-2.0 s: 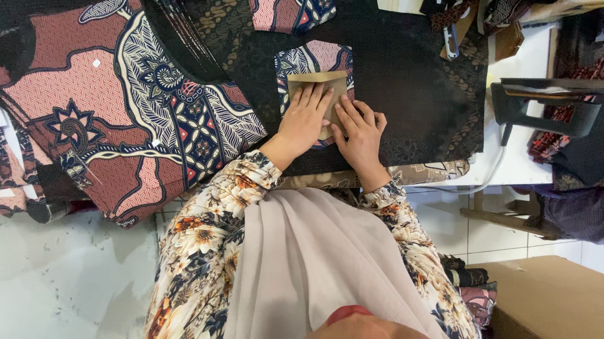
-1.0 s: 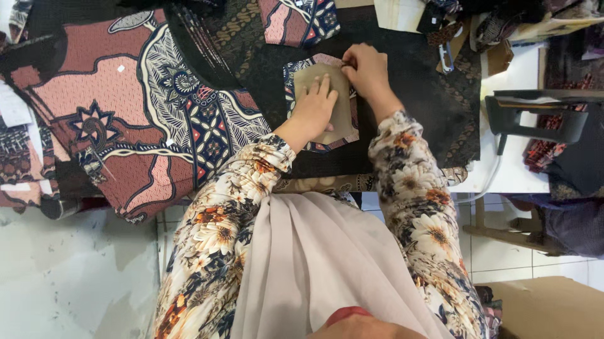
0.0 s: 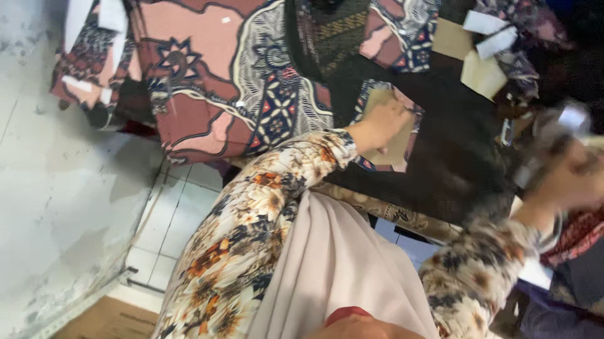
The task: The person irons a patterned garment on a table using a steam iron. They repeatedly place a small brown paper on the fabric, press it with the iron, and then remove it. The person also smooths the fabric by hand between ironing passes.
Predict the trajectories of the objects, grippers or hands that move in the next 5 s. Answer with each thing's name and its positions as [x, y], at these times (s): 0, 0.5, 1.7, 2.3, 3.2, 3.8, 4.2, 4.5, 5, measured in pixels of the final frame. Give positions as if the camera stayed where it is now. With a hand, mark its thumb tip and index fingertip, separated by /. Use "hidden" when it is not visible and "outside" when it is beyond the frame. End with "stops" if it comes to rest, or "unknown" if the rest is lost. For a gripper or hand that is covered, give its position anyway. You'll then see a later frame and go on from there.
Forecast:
steam iron: [555, 151] [449, 126] [457, 122] [430, 101] [533, 136] stops
small batik fabric pocket piece: [389, 126] [387, 125] [392, 127] [391, 131] [393, 127] [388, 126] [390, 129] [390, 129] [442, 87]
left hand: [380, 150]/[404, 115] [387, 110]/[398, 89] [387, 97]/[394, 88] [376, 92]/[381, 73] [376, 140]/[381, 102] [372, 133]/[374, 110] [380, 122]/[379, 118] [383, 96]/[384, 90] [421, 132]/[429, 109]
right hand: [541, 139]/[546, 143] [431, 82]/[445, 88] [439, 80]/[454, 85] [387, 75]/[400, 72] [586, 157]/[597, 154] [400, 92]/[401, 88] [387, 131]/[389, 117] [388, 132]/[391, 113] [433, 128]/[448, 117]

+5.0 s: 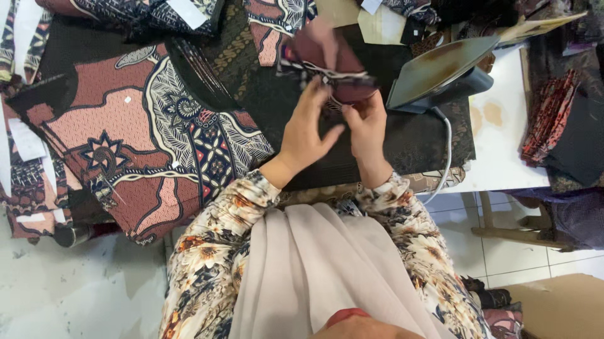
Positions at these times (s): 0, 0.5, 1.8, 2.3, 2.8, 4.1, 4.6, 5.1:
steam iron: [442, 74] [442, 74] [442, 74] [394, 101] [366, 109] [353, 96] [346, 103] [347, 106]
small batik fabric pocket piece: [328, 71] [314, 107] [305, 116] [309, 115] [309, 119] [312, 121] [307, 127] [308, 128]
left hand: [329, 118]/[325, 96] [321, 128]/[323, 106] [329, 140]/[334, 106] [329, 143]/[333, 111] [323, 128]/[323, 114] [313, 108]/[308, 86] [284, 101]/[279, 100] [288, 103]/[287, 101]
right hand: [344, 108]/[351, 93] [339, 140]/[333, 133] [402, 119]/[420, 105] [390, 77]/[406, 80] [337, 92]/[355, 88] [327, 68]/[346, 68] [313, 88]/[329, 86] [312, 95]/[330, 91]

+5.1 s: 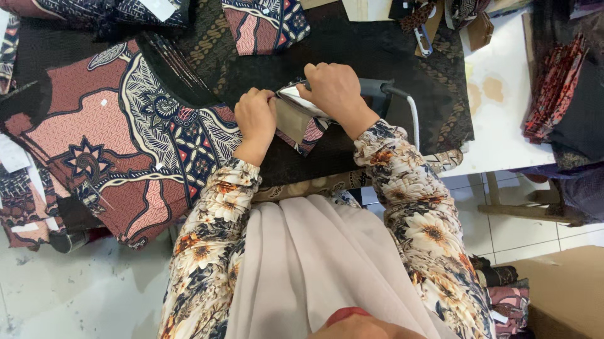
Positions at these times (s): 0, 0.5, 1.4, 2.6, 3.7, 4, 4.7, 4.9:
steam iron: [335, 97] [326, 94] [319, 104] [405, 58] [405, 58] [405, 58] [353, 119] [343, 120]
brown paper pocket template: [292, 120] [297, 118] [290, 123] [290, 123] [284, 98] [284, 97] [284, 97] [291, 103]
small batik fabric pocket piece: [296, 122] [300, 122] [296, 130] [305, 118] [290, 99] [290, 99] [288, 98] [293, 103]
left hand: [273, 98]/[272, 95] [284, 113]/[281, 104] [271, 133]/[268, 122] [277, 144]/[272, 129] [291, 131]/[316, 124] [287, 131]/[312, 125] [287, 126]/[309, 114] [281, 117]/[285, 106]
right hand: [298, 88]/[316, 83] [290, 72]/[308, 67] [282, 106]/[294, 97] [328, 153]/[320, 142] [320, 117]/[321, 111] [393, 78]/[418, 72] [318, 126]/[330, 116] [308, 129]/[319, 121]

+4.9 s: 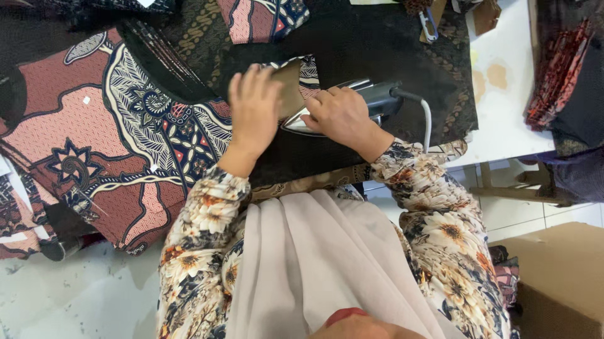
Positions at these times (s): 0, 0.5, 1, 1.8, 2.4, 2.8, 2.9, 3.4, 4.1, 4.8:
steam iron: [344, 107] [336, 108] [330, 110] [321, 110] [541, 51] [535, 75] stops
brown paper pocket template: [287, 89] [282, 92] [282, 92] [282, 92] [282, 92] [282, 92] [282, 92] [285, 97] [280, 110] hidden
small batik fabric pocket piece: [289, 89] [288, 89] [290, 93] [290, 93] [290, 93] [290, 93] [290, 93] [290, 96] [279, 109] [307, 134]
left hand: [276, 105]/[279, 92] [272, 116]/[265, 110] [261, 115]/[252, 99] outside outside/[419, 333] outside/[416, 329] outside/[418, 331] outside/[385, 329] [263, 93]/[252, 88] [330, 133]/[325, 132]
right hand: [305, 117]/[317, 108] [296, 124]/[308, 112] [271, 132]/[278, 122] [281, 117]/[289, 109] [587, 51]/[567, 61] [493, 42]/[514, 36] [375, 64]/[385, 44] [307, 75]/[313, 65] [315, 122]/[314, 103] [326, 137]/[336, 126]

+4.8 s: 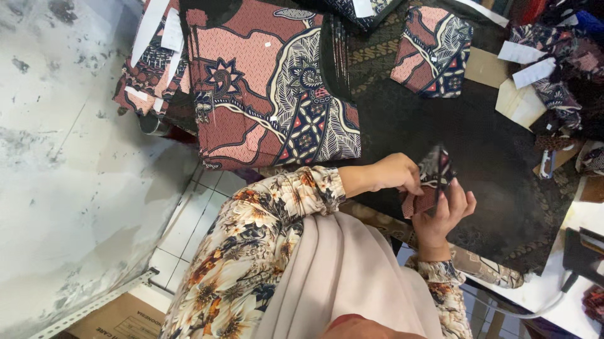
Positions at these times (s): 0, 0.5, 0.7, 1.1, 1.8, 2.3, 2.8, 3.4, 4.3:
brown paper pocket template: hidden hidden hidden hidden hidden hidden [470, 137] [552, 153] [552, 153]
small batik fabric pocket piece: [431, 179] [442, 182] [457, 184] [465, 190] [439, 191] [459, 161] [437, 156] [426, 152] [427, 156]
left hand: [422, 192]/[417, 189] [435, 176]/[437, 173] [439, 178]/[434, 173] [443, 180]/[436, 177] [426, 185]/[420, 189] [452, 134]/[448, 127] [410, 183]/[422, 175] [384, 170]/[378, 157] [411, 157]/[422, 128]
right hand: [418, 193]/[441, 190] [431, 179]/[446, 168] [439, 180]/[452, 169] [436, 184]/[455, 174] [424, 195]/[445, 190] [437, 186]/[443, 181] [502, 150]/[505, 144] [417, 184]/[427, 182] [409, 168]/[429, 140]

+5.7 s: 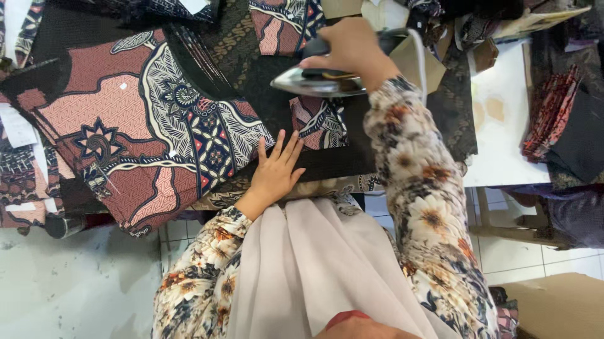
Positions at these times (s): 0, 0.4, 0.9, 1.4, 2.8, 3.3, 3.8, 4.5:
steam iron: [335, 73] [328, 91] [321, 94] [535, 74] [466, 109] stops
small batik fabric pocket piece: [318, 122] [318, 122] [318, 122] [318, 122] [191, 174] [164, 160] stops
left hand: [303, 170]/[300, 140] [304, 170]/[303, 141] [304, 173]/[305, 144] [302, 173]/[303, 144] [155, 172]/[141, 160] [133, 156]/[120, 148] [133, 158]/[126, 152] [131, 156]/[124, 152]
right hand: [306, 69]/[326, 43] [303, 106]/[324, 83] [300, 94]/[326, 80] [576, 85]/[562, 83] [209, 130]/[207, 123] [171, 119]/[170, 113] stops

